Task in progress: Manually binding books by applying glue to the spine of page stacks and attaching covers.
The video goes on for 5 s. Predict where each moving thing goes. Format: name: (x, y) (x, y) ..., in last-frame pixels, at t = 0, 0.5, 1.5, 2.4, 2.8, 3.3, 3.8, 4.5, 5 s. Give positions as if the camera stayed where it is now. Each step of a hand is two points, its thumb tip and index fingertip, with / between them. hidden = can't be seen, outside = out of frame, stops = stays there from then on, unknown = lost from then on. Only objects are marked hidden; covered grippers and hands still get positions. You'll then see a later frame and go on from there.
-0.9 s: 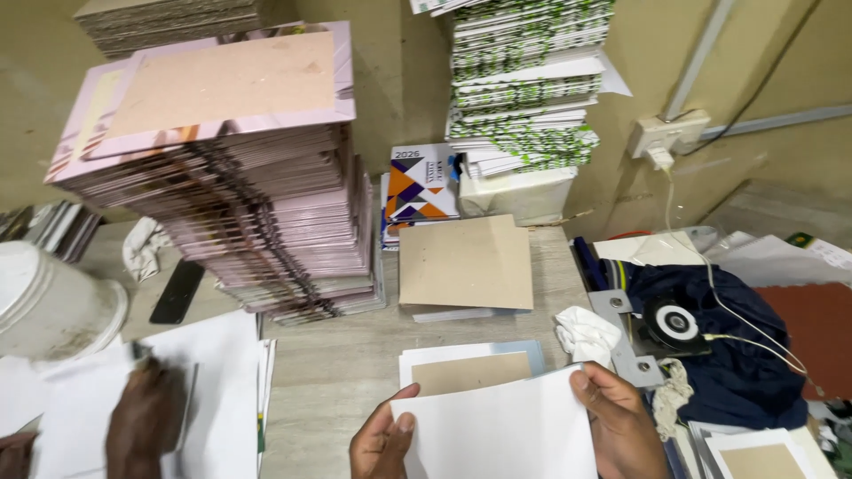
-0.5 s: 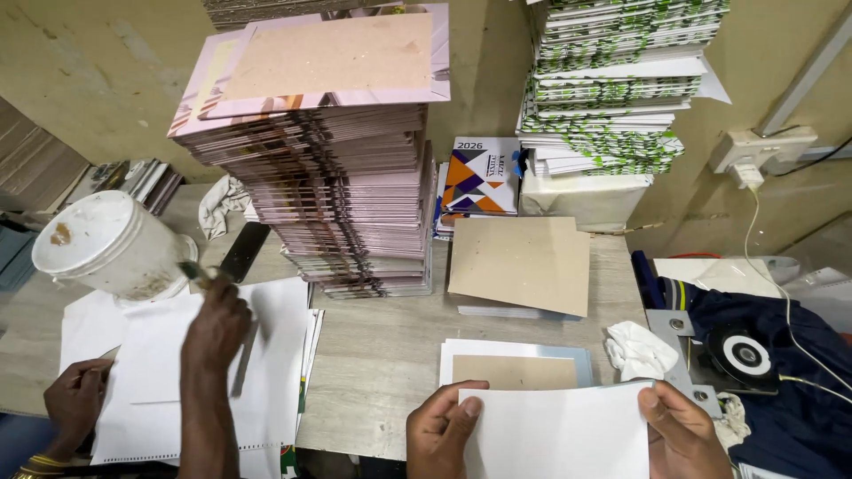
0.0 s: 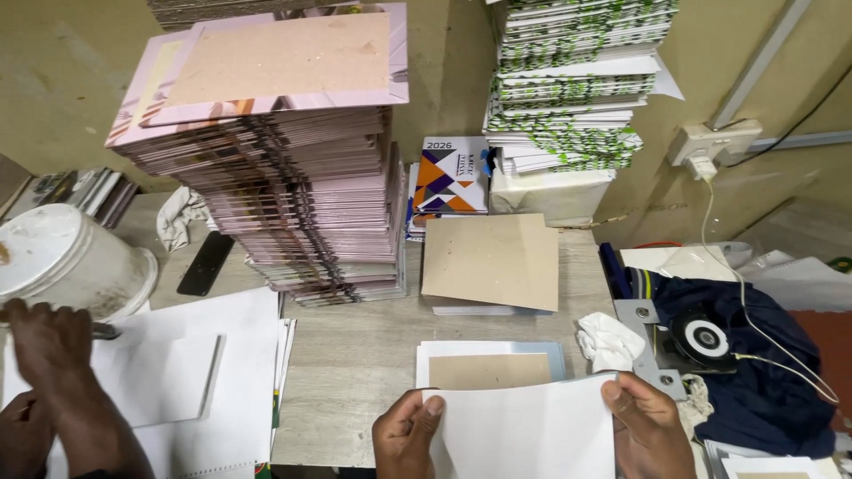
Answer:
white-lined book cover: (522, 436) (490, 418) (491, 426) (492, 420) (494, 419) (484, 403) (493, 409) (504, 409) (507, 410)
white wiping cloth: (608, 342) (608, 342) (608, 342) (567, 369) (529, 339) hidden hidden (538, 353) outside
left hand: (438, 398)/(447, 409) (541, 405)/(517, 352) (473, 477)/(443, 410) outside/(495, 420) (551, 449)/(554, 425) (494, 424)/(505, 418) (508, 457)/(520, 429) (475, 392)/(437, 348) (475, 389)/(428, 351)
right hand: (608, 384)/(622, 410) (544, 382)/(574, 403) (561, 461)/outside (555, 364)/(564, 375) (525, 342)/(548, 363) (416, 393)/(436, 399) (471, 360)/(491, 375) (534, 353)/(552, 379) (588, 472)/outside

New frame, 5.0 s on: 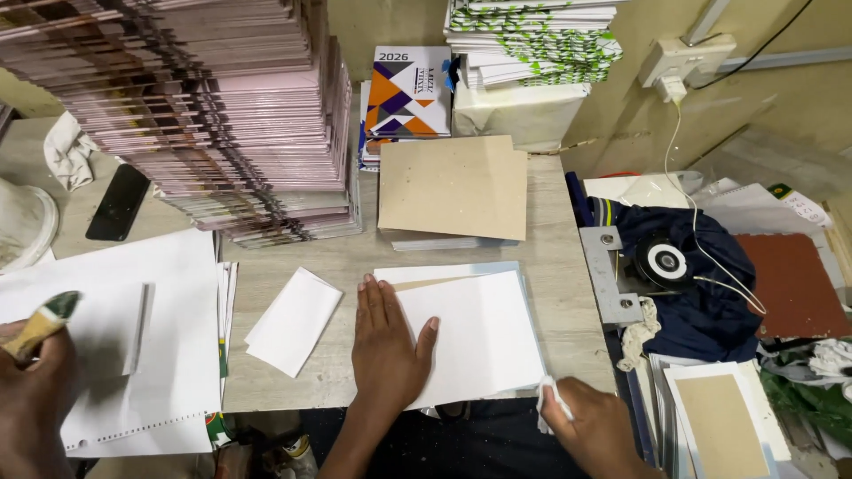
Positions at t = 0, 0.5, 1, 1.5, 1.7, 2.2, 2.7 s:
white-lined book cover: (466, 338) (464, 336) (454, 340) (457, 345) (456, 344) (470, 364) (482, 226)
white wiping cloth: (550, 402) (501, 428) (519, 324) (534, 341) stops
left hand: (433, 320)/(381, 283) (412, 314)/(362, 292) (382, 315)/(382, 305) (377, 320)/(374, 300) (377, 322)/(364, 298) (384, 350)/(382, 319) (330, 350)/(338, 331)
right hand: (544, 390)/(566, 412) (418, 396)/(434, 403) (508, 308)/(527, 279) (540, 312)/(548, 288) (517, 334)/(529, 310) (541, 346)/(558, 307) (556, 235)/(568, 207)

